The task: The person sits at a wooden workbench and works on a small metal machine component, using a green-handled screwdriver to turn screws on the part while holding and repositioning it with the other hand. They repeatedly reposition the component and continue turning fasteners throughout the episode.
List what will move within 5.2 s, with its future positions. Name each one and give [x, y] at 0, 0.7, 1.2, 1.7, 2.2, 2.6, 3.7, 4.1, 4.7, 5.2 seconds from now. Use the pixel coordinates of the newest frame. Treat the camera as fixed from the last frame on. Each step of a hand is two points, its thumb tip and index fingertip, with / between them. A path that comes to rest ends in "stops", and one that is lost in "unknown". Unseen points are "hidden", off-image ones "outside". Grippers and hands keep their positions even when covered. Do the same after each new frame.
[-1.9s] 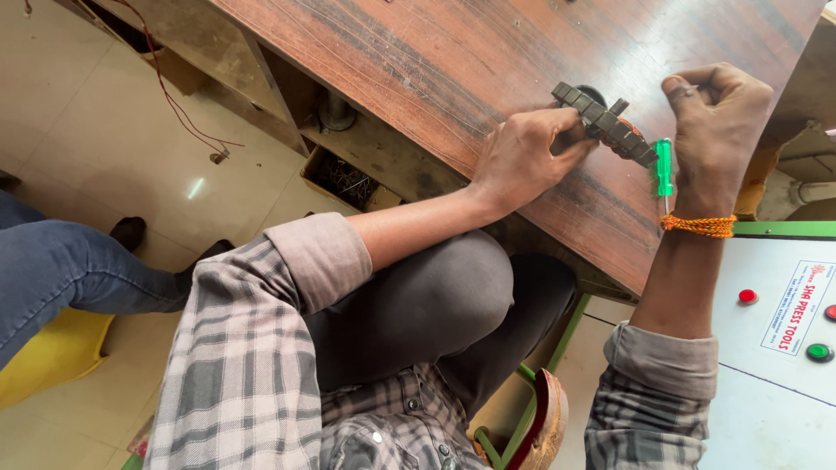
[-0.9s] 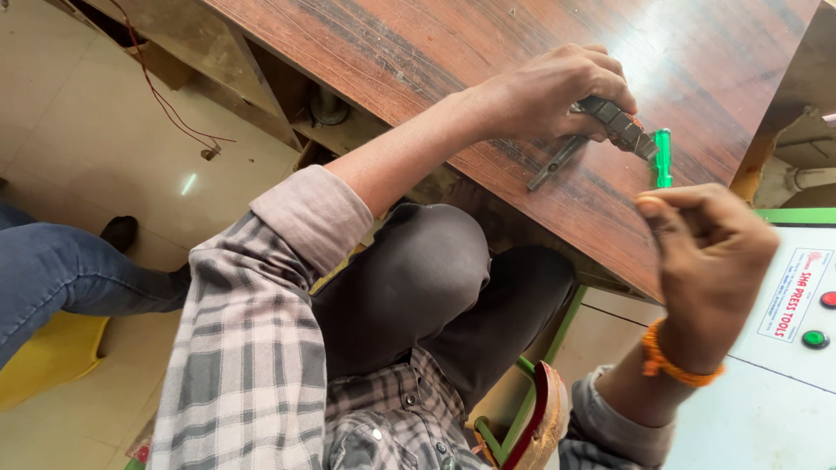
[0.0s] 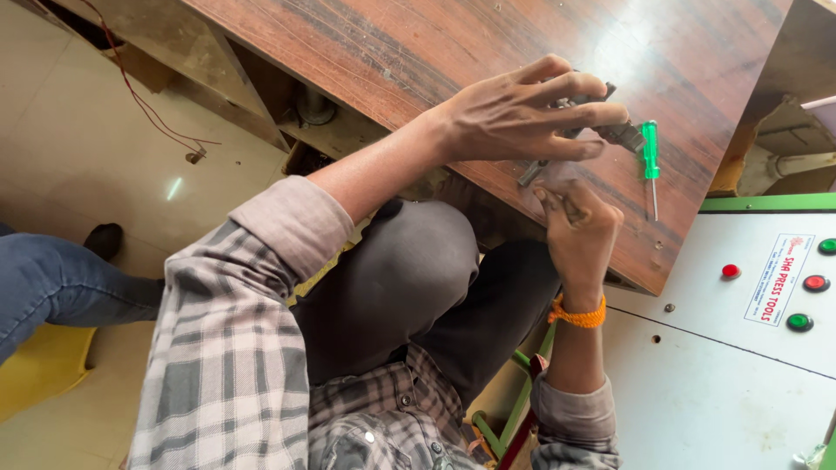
dark slotted metal motor stator: [606, 125] [602, 111] [597, 106] [596, 108] [600, 107] [612, 119] [601, 112] [602, 112] [609, 118] [610, 114]
left hand: [565, 134]/[590, 141] [572, 131]/[557, 125] [581, 132]/[562, 122] [581, 132]/[567, 114] [583, 121]/[589, 90] [607, 138]/[691, 67] [562, 136]/[648, 76] [584, 140]/[652, 66] [598, 137]/[621, 101] [602, 130]/[620, 99]
right hand: [544, 192]/[546, 187] [632, 123]/[643, 128] [620, 78]/[621, 80] [619, 89]/[627, 88] [632, 84]/[641, 75] [642, 85]/[650, 98] [661, 109]/[668, 110] [642, 90]/[655, 97] [651, 88]/[663, 91] [713, 67]/[719, 72]

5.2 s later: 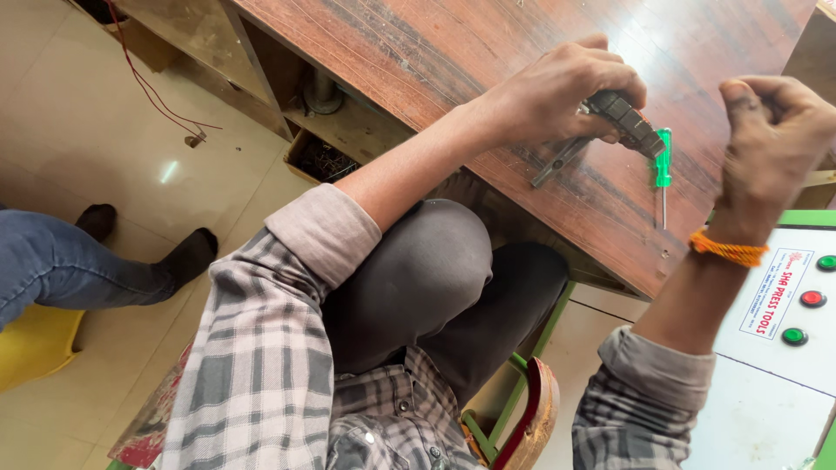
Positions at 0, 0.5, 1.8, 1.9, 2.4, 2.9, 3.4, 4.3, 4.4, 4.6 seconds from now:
dark slotted metal motor stator: [622, 119] [620, 113] [630, 130] [625, 128] [623, 121] [605, 107] [604, 104] [614, 107] [615, 108] [632, 127]
left hand: [612, 135]/[633, 104] [611, 132]/[623, 106] [561, 146]/[652, 119] [558, 152]/[623, 144] [563, 159]/[577, 145] [578, 167]/[567, 153] [573, 160]/[569, 144] [595, 135]/[586, 123] [600, 134]/[590, 121] [609, 143]/[642, 106]
right hand: [728, 78]/[733, 82] [674, 177]/[682, 175] [552, 192]/[550, 182] [555, 194]/[550, 183] [603, 188]/[606, 178] [620, 178]/[621, 170] [623, 165]/[623, 152] [657, 81]/[659, 77] [665, 80]/[668, 76] [676, 81]/[681, 79]

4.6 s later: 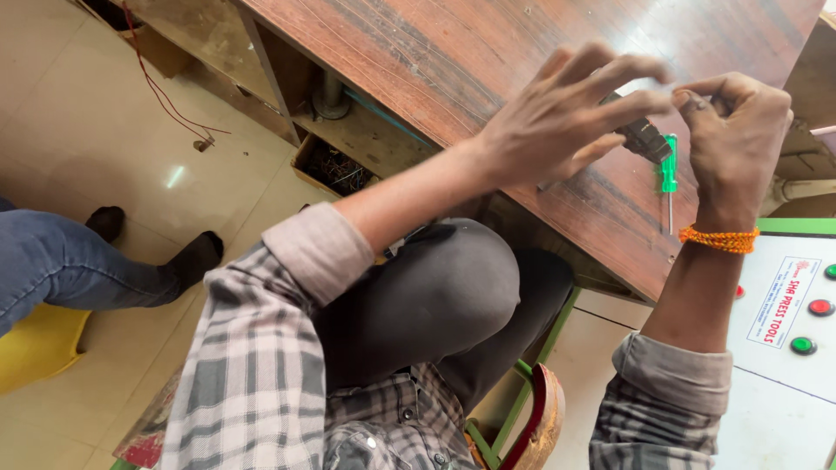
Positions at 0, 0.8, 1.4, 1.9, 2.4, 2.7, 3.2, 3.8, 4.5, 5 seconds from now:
dark slotted metal motor stator: [637, 133] [624, 127] [633, 132] [626, 123] [615, 114] [617, 116] [631, 135] [615, 119] [622, 121] [626, 126]
green-handled screwdriver: [669, 176] [669, 176] [669, 176] [669, 176] [669, 176] [669, 176] [669, 176] [669, 176] [704, 184] [735, 223]
left hand: [614, 149]/[648, 113] [617, 140]/[646, 118] [583, 138]/[620, 149] [596, 142]/[585, 132] [589, 139]/[576, 131] [583, 126]/[578, 119] [596, 142]/[654, 120] [594, 137]/[652, 108] [608, 120]/[643, 97] [599, 116]/[650, 102]
right hand: [681, 89]/[686, 87] [613, 184]/[612, 177] [570, 184]/[573, 181] [639, 174]/[649, 171] [653, 98]/[656, 94] [642, 97]/[643, 99] [635, 106]/[635, 105] [679, 112]/[676, 112] [678, 195]/[692, 171] [677, 184]/[718, 190]

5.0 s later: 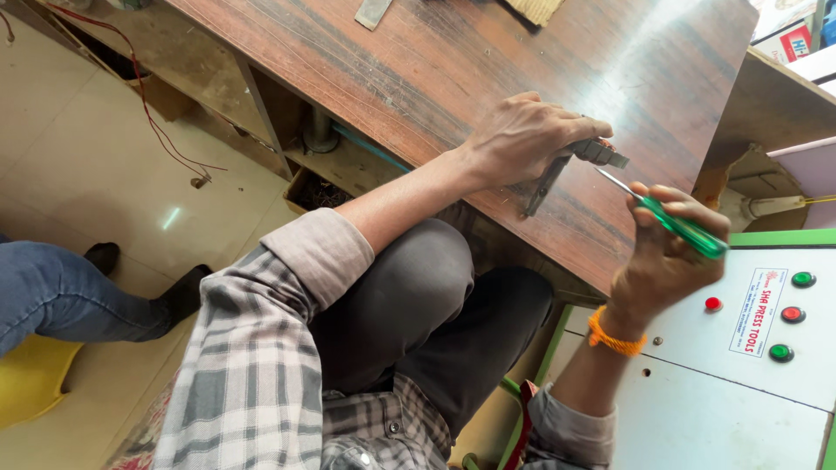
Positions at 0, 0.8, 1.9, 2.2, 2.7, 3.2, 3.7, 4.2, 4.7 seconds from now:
green-handled screwdriver: [670, 219] [635, 195] [645, 208] [620, 213] [662, 233] [628, 198] stops
left hand: [566, 142]/[609, 128] [569, 139]/[610, 123] [578, 138]/[613, 120] [574, 138]/[612, 123] [574, 138]/[608, 126] [581, 164]/[588, 132] stops
right hand: [639, 198]/[675, 202] [620, 176]/[637, 177] [630, 188]/[649, 192] [614, 188]/[633, 195] [658, 215]/[675, 221] [655, 185]/[648, 182] [642, 165]/[634, 168] [649, 161]/[647, 159] [605, 198]/[604, 191]

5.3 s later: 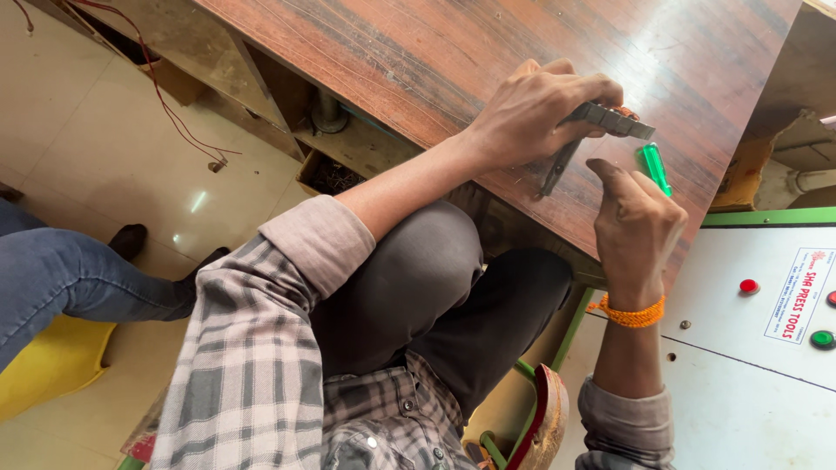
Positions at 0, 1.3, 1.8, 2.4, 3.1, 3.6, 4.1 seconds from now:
dark slotted metal motor stator: [609, 119] [613, 111] [601, 93] [614, 122] [615, 116] [619, 115] [625, 126]
left hand: [602, 133]/[615, 99] [593, 106]/[602, 90] [572, 104]/[621, 66] [558, 161]/[561, 151] [596, 161]/[591, 158] [613, 137]/[603, 134] [619, 141]/[659, 106]
right hand: [611, 178]/[591, 163] [555, 165]/[546, 157] [551, 166]/[538, 141] [580, 215]/[582, 196] [661, 104]/[669, 102] [672, 90]/[674, 86] [718, 107]/[721, 115]

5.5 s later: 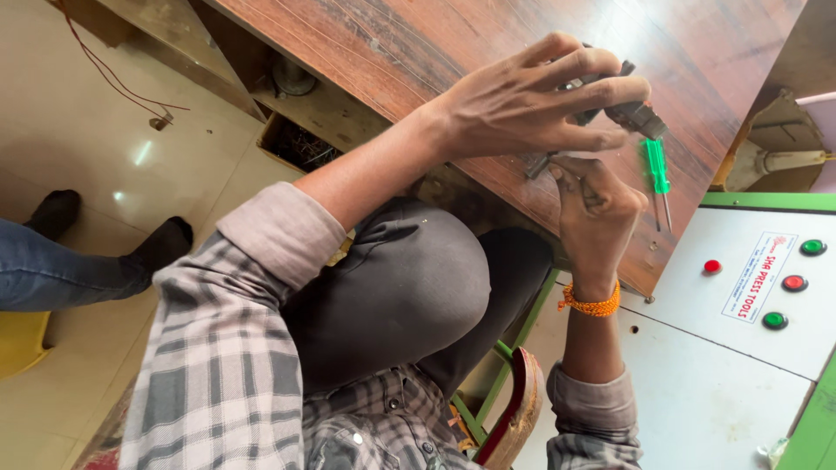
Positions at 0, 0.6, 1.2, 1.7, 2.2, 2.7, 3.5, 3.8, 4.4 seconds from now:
dark slotted metal motor stator: [627, 112] [623, 99] [629, 98] [644, 118] [615, 104] [612, 102] [612, 117] [613, 121] [601, 120]
left hand: [578, 127]/[609, 128] [578, 121]/[565, 114] [584, 103]/[599, 89] [628, 120]/[682, 95] [601, 114]/[635, 87] [593, 111]/[631, 88] [580, 109]/[589, 88] [597, 102]/[603, 85] [581, 106]/[592, 86]
right hand: [559, 170]/[562, 159] [632, 157]/[646, 150] [659, 60]/[664, 60] [688, 68]/[690, 69] [626, 158]/[630, 157] [595, 159]/[592, 148] [639, 168]/[599, 167] [609, 162]/[592, 169] [607, 163]/[590, 170]

